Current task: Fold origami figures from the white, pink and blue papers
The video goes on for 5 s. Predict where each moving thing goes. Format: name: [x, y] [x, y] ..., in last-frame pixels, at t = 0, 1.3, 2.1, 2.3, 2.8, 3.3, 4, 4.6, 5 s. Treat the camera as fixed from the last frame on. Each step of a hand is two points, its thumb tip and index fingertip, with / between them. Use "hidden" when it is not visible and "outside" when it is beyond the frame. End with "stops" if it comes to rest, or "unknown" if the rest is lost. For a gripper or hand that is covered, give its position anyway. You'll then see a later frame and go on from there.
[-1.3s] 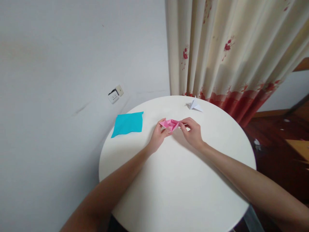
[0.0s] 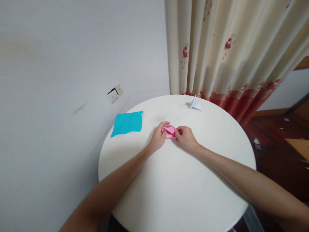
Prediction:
pink origami paper boat: [170, 131] [169, 137] [168, 137] [167, 137] [168, 137] [168, 138] [169, 137] [170, 137] [170, 131]
left hand: [165, 132]/[169, 124] [169, 132]/[170, 129] [163, 130]/[162, 132] [162, 130]/[161, 133] [163, 127]/[164, 127] [164, 143]/[166, 137] [167, 142]/[168, 143] [166, 139]/[168, 142] [164, 132]/[166, 133]
right hand: [176, 132]/[174, 135] [174, 132]/[173, 134] [175, 135]/[174, 138] [177, 138]/[178, 142] [176, 135]/[175, 138] [172, 147]/[171, 142] [174, 139]/[172, 136] [175, 140]/[173, 140] [176, 134]/[174, 136]

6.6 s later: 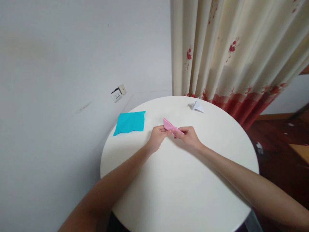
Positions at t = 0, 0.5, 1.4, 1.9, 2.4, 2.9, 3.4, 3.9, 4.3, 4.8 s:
pink origami paper boat: [173, 129] [172, 132] [170, 133] [171, 132] [170, 131] [167, 128] [164, 128] [163, 129] [167, 129] [171, 128]
left hand: [175, 131]/[175, 129] [167, 124]/[168, 125] [164, 124]/[167, 124] [167, 125]/[172, 124] [170, 126]/[173, 126] [163, 121]/[165, 120] [161, 120]/[162, 120] [161, 119]/[162, 121] [170, 126]/[169, 123] [163, 121]/[163, 120]
right hand: [174, 131]/[175, 138] [173, 136]/[175, 142] [171, 138]/[171, 143] [173, 136]/[171, 141] [171, 133]/[171, 142] [179, 125]/[175, 129] [173, 134]/[170, 135] [171, 136]/[171, 142] [171, 135]/[175, 143] [175, 134]/[178, 140]

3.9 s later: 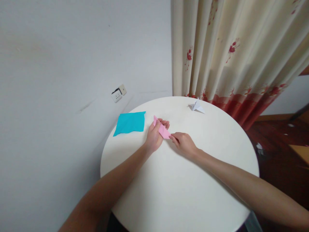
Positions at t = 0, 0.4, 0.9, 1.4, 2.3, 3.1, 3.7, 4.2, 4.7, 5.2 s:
pink origami paper boat: [163, 130] [166, 129] [170, 128] [172, 127] [175, 134] [175, 134] [210, 103] stops
left hand: [161, 119]/[161, 121] [169, 126]/[169, 123] [163, 121]/[163, 121] [173, 129]/[174, 127] [169, 133]/[171, 130] [162, 129]/[165, 125] [165, 127]/[167, 124] [166, 126]/[167, 123] [166, 127]/[167, 124] [170, 131]/[172, 133]
right hand: [171, 136]/[171, 142] [170, 135]/[174, 143] [175, 134]/[178, 140] [175, 131]/[177, 139] [183, 130]/[185, 136] [178, 134]/[178, 136] [212, 104]/[213, 105] [210, 104]/[212, 103] [216, 91]/[218, 95] [190, 116]/[189, 120]

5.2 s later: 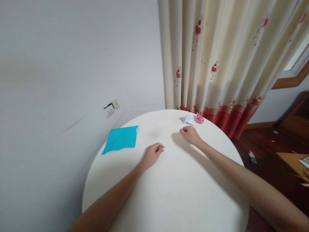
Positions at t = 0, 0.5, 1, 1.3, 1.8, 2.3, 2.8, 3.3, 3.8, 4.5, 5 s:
blue paper sheet: [122, 139] [122, 139] [123, 139] [130, 137] [171, 157] [171, 159] [172, 158] [172, 157] [173, 158] [173, 158] [177, 158]
left hand: [163, 148]/[164, 149] [162, 148]/[164, 148] [119, 139]/[118, 134] [134, 140]/[133, 137] [173, 161]/[171, 152] [167, 153]/[168, 143] [167, 152]/[166, 143] [165, 152]/[162, 142] [165, 154]/[162, 143] [170, 156]/[170, 147] [170, 157]/[172, 151]
right hand: [181, 131]/[181, 135] [175, 143]/[173, 142] [176, 144]/[173, 143] [176, 143]/[173, 143] [179, 138]/[173, 134] [169, 151]/[165, 143] [168, 150]/[169, 140] unknown

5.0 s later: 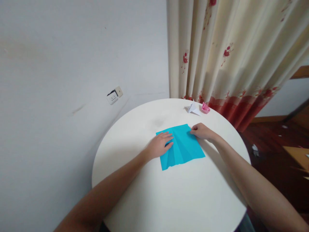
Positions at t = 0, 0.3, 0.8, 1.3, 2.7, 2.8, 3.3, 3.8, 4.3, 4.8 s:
blue paper sheet: [179, 146] [182, 143] [179, 147] [172, 151] [177, 150] [178, 151] [176, 151] [173, 153] [174, 162] [176, 164]
left hand: [173, 144]/[175, 139] [170, 142]/[170, 133] [172, 143]/[172, 138] [158, 131]/[164, 128] [166, 139]/[165, 131] [167, 140]/[166, 132] [160, 136]/[160, 137] [163, 140]/[160, 141] [168, 140]/[167, 141] [169, 138]/[166, 141]
right hand: [191, 133]/[193, 135] [189, 126]/[193, 130] [183, 124]/[180, 126] [172, 142]/[167, 143] [169, 145]/[170, 133] [169, 147]/[169, 133] [170, 149]/[167, 134] [166, 149]/[166, 131] [167, 143]/[169, 146] [167, 139]/[173, 147]

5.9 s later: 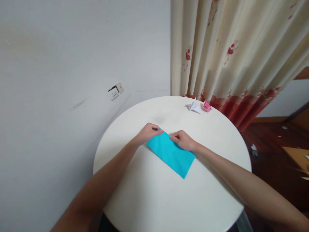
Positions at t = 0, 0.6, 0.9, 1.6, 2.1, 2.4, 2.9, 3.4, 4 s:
blue paper sheet: [171, 152] [158, 135] [170, 147] [171, 147] [171, 147] [171, 147] [171, 147] [171, 147] [172, 144]
left hand: [165, 132]/[160, 136] [149, 122]/[148, 125] [162, 129]/[159, 133] [173, 144]/[176, 134] [171, 140]/[171, 130] [166, 135]/[165, 126] [160, 131]/[158, 123] [164, 132]/[166, 124] [177, 160]/[185, 147]
right hand: [169, 138]/[177, 142] [183, 131]/[186, 137] [178, 131]/[178, 135] [175, 138]/[171, 132] [172, 145]/[172, 133] [177, 146]/[177, 134] [179, 147]/[178, 134] [178, 147]/[177, 134] [190, 140]/[183, 137]

